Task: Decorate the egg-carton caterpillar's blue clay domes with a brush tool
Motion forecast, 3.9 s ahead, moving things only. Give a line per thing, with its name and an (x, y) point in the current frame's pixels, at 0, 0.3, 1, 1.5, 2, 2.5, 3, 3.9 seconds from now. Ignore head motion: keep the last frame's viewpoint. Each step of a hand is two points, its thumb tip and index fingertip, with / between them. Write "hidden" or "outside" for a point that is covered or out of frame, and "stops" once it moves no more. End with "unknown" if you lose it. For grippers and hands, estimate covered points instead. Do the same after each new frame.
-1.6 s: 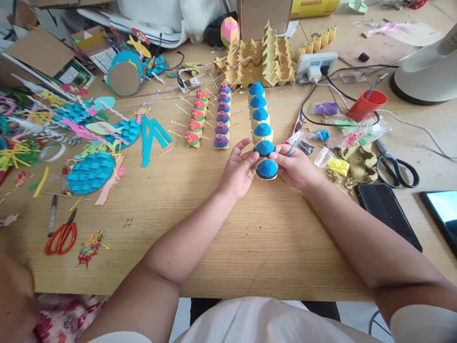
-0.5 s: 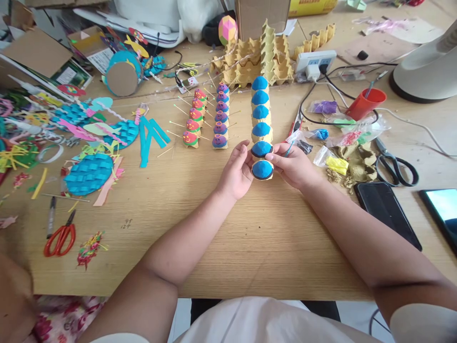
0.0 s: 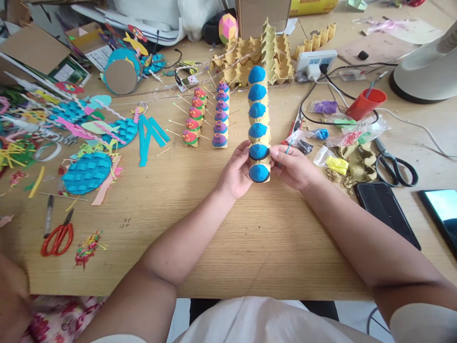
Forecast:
thin blue brush tool: (288, 148) (284, 157) (291, 147) (286, 149) stops
right hand: (271, 151)/(269, 157) (291, 122)/(276, 148) (268, 153)/(272, 153) (268, 152)/(274, 154) (265, 152)/(273, 151) (267, 152)/(273, 153) stops

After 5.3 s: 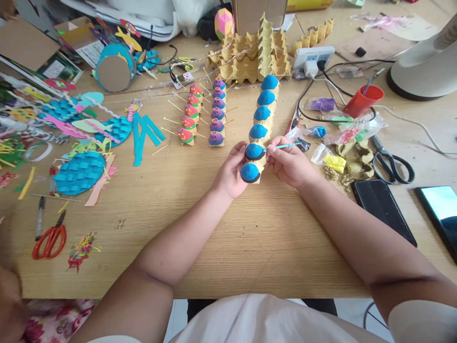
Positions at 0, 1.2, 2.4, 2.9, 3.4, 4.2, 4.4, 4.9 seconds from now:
right hand: (268, 147)/(272, 150) (267, 146)/(274, 149) (270, 145)/(275, 149) (269, 148)/(273, 149) (264, 149)/(272, 150) (261, 153)/(268, 152) stops

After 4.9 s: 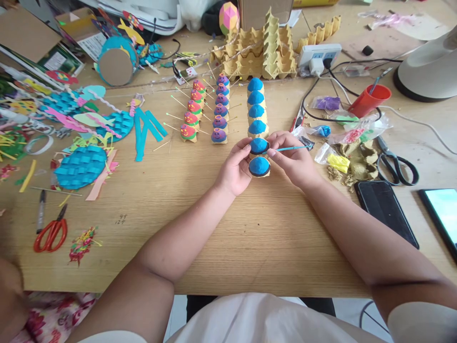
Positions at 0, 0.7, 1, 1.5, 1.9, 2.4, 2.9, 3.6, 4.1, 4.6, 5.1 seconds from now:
egg-carton strip with blue clay domes: (257, 126) (256, 127) (256, 127) (258, 126) (258, 125) (258, 124) (259, 123) (259, 123) (263, 123) (264, 123) (268, 125)

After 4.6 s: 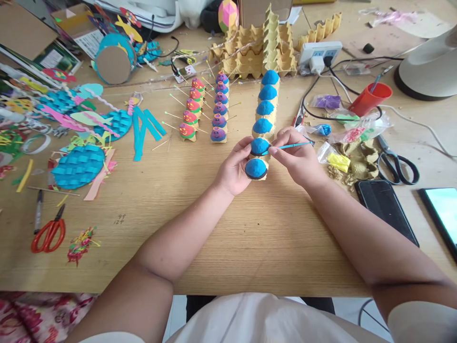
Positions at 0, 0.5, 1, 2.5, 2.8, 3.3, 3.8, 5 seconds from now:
right hand: (267, 151)/(276, 152) (271, 151)/(280, 152) (275, 149)/(279, 150) (276, 140)/(287, 147) stops

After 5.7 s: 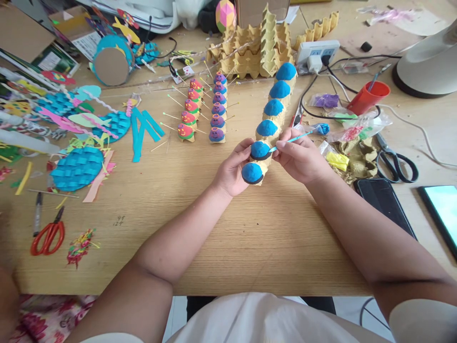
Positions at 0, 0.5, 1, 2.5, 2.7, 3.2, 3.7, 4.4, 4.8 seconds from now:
egg-carton strip with blue clay domes: (271, 122) (270, 122) (270, 122) (261, 123) (256, 122) stops
thin blue brush tool: (291, 141) (290, 141) (292, 140) (288, 142) (284, 147) (286, 148) stops
right hand: (276, 142)/(285, 146) (275, 142)/(285, 146) (277, 140)/(285, 146) (271, 144)/(279, 146) (264, 147)/(275, 150) (263, 151)/(272, 153) (265, 149)/(276, 153) stops

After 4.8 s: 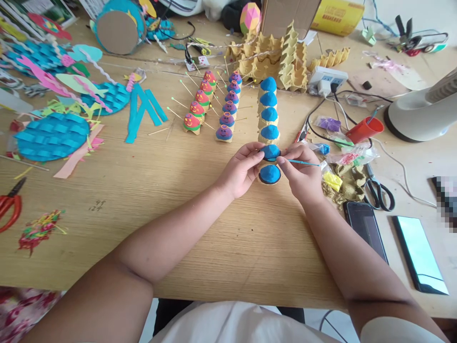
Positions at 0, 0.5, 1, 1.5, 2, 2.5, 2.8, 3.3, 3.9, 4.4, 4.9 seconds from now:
egg-carton strip with blue clay domes: (269, 129) (270, 131) (272, 131) (274, 132) (276, 133) (277, 133) (279, 133) (282, 134) stops
thin blue brush tool: (297, 162) (299, 161) (298, 159) (301, 158) (301, 158) (302, 157) stops
right hand: (276, 159)/(284, 164) (281, 159)/(289, 163) (279, 158)/(288, 162) (286, 156)/(293, 161) (285, 158)/(291, 161) (290, 155)/(295, 159) stops

